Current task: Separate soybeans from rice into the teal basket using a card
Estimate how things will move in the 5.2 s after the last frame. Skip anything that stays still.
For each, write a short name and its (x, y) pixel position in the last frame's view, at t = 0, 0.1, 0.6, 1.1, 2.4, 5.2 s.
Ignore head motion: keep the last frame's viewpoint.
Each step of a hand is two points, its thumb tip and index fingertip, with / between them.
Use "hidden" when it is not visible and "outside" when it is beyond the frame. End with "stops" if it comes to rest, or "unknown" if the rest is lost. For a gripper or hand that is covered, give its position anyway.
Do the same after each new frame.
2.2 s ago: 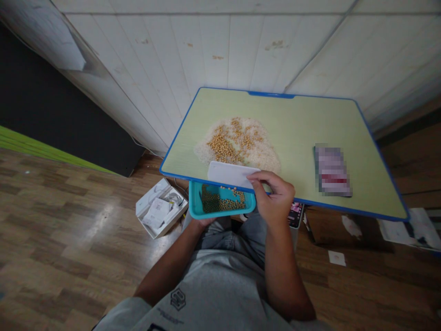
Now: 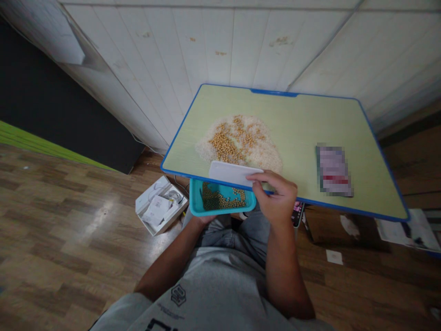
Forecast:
white card: (236, 175) (236, 175) (235, 176) (234, 175) (236, 171) (246, 157)
right hand: (256, 180)/(246, 180) (256, 180)/(245, 180) (256, 182)/(244, 182) (256, 182)/(244, 182) (258, 180)/(245, 178) (261, 170)/(252, 164)

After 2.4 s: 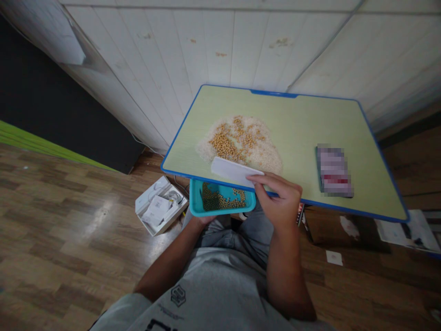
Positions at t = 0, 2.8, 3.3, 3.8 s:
white card: (236, 172) (246, 157) (244, 158) (242, 158)
right hand: (258, 180)/(245, 179) (261, 170)/(252, 165) (260, 170)/(250, 165) (259, 169)/(248, 164)

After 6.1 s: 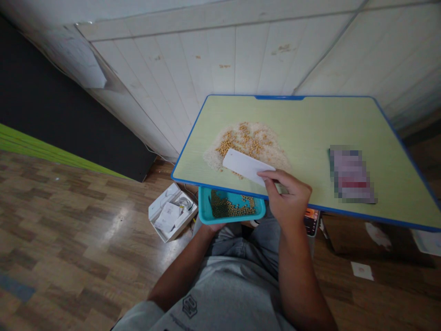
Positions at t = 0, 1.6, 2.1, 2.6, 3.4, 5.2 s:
white card: (248, 168) (243, 174) (241, 179) (239, 180) (241, 179) (251, 163)
right hand: (267, 177)/(256, 176) (265, 181)/(253, 182) (263, 183)/(250, 186) (262, 185)/(250, 188) (263, 183)/(250, 185) (270, 174)/(260, 170)

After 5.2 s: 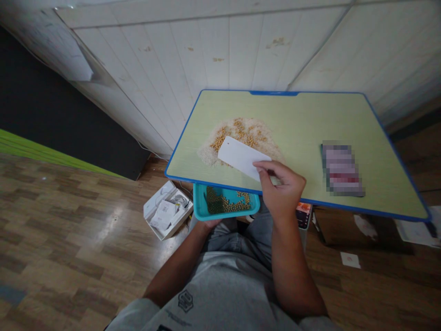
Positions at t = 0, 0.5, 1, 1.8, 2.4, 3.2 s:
white card: (243, 158) (244, 159) (257, 152) (256, 146) (254, 149) (253, 148)
right hand: (262, 169)/(253, 166) (263, 170)/(253, 168) (274, 164)/(266, 162) (274, 158)/(265, 155) (271, 161)/(262, 157) (270, 160)/(260, 157)

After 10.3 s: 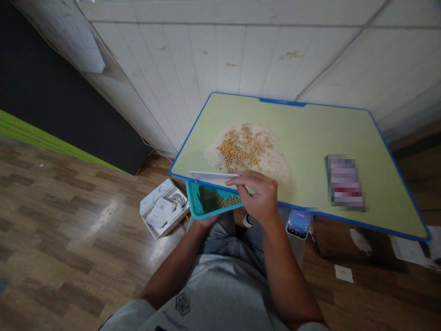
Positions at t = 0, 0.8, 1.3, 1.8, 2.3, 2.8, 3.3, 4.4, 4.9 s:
white card: (214, 176) (291, 149) (283, 149) (281, 153) (281, 156) (271, 151) (255, 154) (255, 161) (258, 162)
teal plastic basket: (216, 197) (227, 202) (228, 204) stops
left hand: (209, 188)/(216, 179) (205, 187)/(224, 183) (207, 188)/(225, 185) (208, 192)/(223, 190) (212, 188)/(226, 184) (207, 193)/(221, 190) (216, 186)/(231, 182) (218, 189)/(223, 192) (214, 188)/(228, 182)
right hand: (239, 179)/(224, 186) (304, 161)/(301, 157) (298, 158)/(295, 156) (298, 163)/(294, 159) (300, 163)/(293, 159) (289, 162)/(280, 158) (274, 161)/(264, 160) (276, 164)/(265, 164) (278, 165)/(268, 166)

